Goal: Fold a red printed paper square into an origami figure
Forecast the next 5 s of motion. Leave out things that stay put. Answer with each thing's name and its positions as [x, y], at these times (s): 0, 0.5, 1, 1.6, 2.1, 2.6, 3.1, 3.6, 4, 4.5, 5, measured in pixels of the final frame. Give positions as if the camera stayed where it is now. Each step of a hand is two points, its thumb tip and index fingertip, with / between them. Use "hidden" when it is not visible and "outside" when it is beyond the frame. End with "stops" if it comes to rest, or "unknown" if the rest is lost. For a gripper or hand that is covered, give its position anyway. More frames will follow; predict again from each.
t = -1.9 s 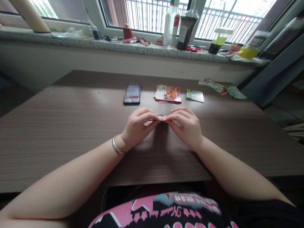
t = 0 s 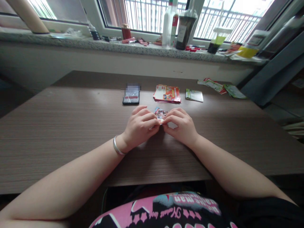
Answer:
left hand: [159, 123]/[158, 126] [158, 123]/[158, 126] [159, 123]/[157, 126] [157, 121]/[156, 121] [154, 117]/[156, 116] [155, 115]/[153, 114] [149, 114]/[152, 111] [155, 120]/[157, 116] [151, 117]/[150, 117] [155, 127]/[159, 126] [156, 130]/[161, 128]
right hand: [165, 123]/[163, 125] [165, 121]/[164, 123] [165, 120]/[164, 122] [168, 119]/[168, 120] [169, 119]/[168, 121] [167, 120]/[167, 122] [168, 118]/[165, 113] [167, 118]/[167, 120] [167, 124]/[166, 126] stops

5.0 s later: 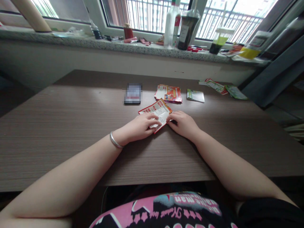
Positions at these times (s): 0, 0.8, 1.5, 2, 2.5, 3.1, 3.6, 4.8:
left hand: [157, 129]/[163, 127] [160, 134]/[164, 131] [158, 137]/[165, 133] [158, 136]/[165, 133] [158, 136]/[165, 132] [159, 136]/[167, 130] [161, 136]/[165, 126] [160, 133]/[160, 113]
right hand: [168, 122]/[167, 124] [171, 124]/[168, 123] [167, 121]/[166, 122] [168, 117]/[169, 116] [170, 113]/[169, 112] [172, 111]/[172, 112] [171, 114]/[171, 110] [171, 115]/[173, 112]

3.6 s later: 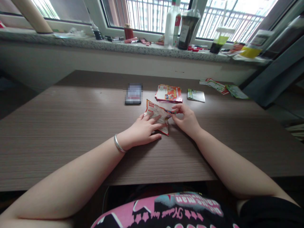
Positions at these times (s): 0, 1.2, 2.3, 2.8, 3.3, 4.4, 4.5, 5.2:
red printed origami paper: [158, 117] [161, 115] [161, 120] [158, 117] [159, 118] [164, 115] [164, 115] [163, 118]
left hand: [162, 136]/[166, 126] [161, 133]/[161, 113] [160, 126]/[164, 107] [162, 121]/[159, 117] [162, 121]/[162, 116] [161, 119]/[161, 119] [161, 120]/[162, 119] [161, 120]/[159, 120]
right hand: [172, 115]/[172, 110] [172, 115]/[173, 113] [170, 119]/[172, 111] [166, 123]/[166, 118] [168, 119]/[167, 119] stops

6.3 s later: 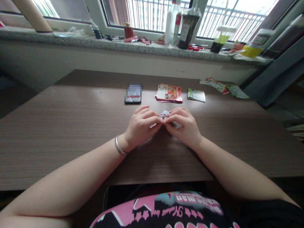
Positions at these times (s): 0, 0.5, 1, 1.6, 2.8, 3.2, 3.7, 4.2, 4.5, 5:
left hand: [162, 122]/[162, 124] [162, 123]/[160, 126] [161, 123]/[161, 126] [162, 123]/[161, 126] [158, 119]/[160, 116] [156, 119]/[157, 106] [156, 119]/[157, 110] [159, 123]/[164, 115] [162, 125]/[163, 119] [163, 127]/[164, 122]
right hand: [167, 123]/[165, 124] [167, 122]/[166, 123] [169, 120]/[168, 122] [169, 119]/[169, 122] [168, 120]/[167, 120] [172, 115]/[172, 115] [170, 118]/[170, 118] [171, 112]/[172, 106] [170, 112]/[172, 108] [168, 112]/[174, 112]

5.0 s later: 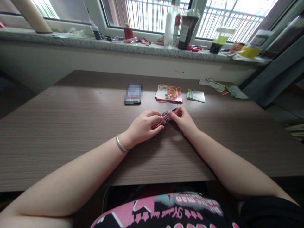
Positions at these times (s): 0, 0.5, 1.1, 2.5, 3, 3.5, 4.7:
red printed origami paper: [165, 118] [167, 117] [167, 119] [167, 118] [164, 119] [163, 118] [165, 109]
left hand: [163, 127]/[164, 122] [164, 128]/[165, 120] [159, 133]/[165, 120] [160, 128]/[159, 121] [159, 127]/[155, 121] [157, 126]/[155, 120] [157, 113]/[148, 98]
right hand: [169, 112]/[174, 112] [166, 118]/[170, 109] [170, 116]/[172, 105] [168, 118]/[169, 110] [167, 120]/[166, 113] [170, 123]/[166, 117] [170, 115]/[169, 116]

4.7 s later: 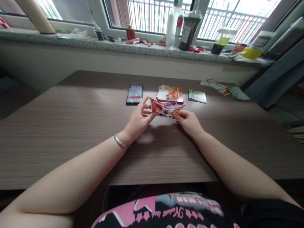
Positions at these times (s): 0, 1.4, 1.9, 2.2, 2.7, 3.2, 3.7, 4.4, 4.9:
left hand: [158, 113]/[149, 98] [161, 113]/[161, 113] [161, 115]/[161, 116] [163, 119]/[163, 117] [163, 120]/[163, 118] [164, 121]/[163, 120] [163, 123]/[163, 121] [165, 123]/[163, 124] [164, 119]/[163, 118]
right hand: [172, 115]/[170, 116] [173, 112]/[171, 113] [171, 113]/[172, 114] [168, 114]/[170, 116] [166, 117]/[167, 116] [164, 118]/[165, 117] [163, 120]/[164, 119] [162, 122]/[162, 118] [165, 118]/[166, 116]

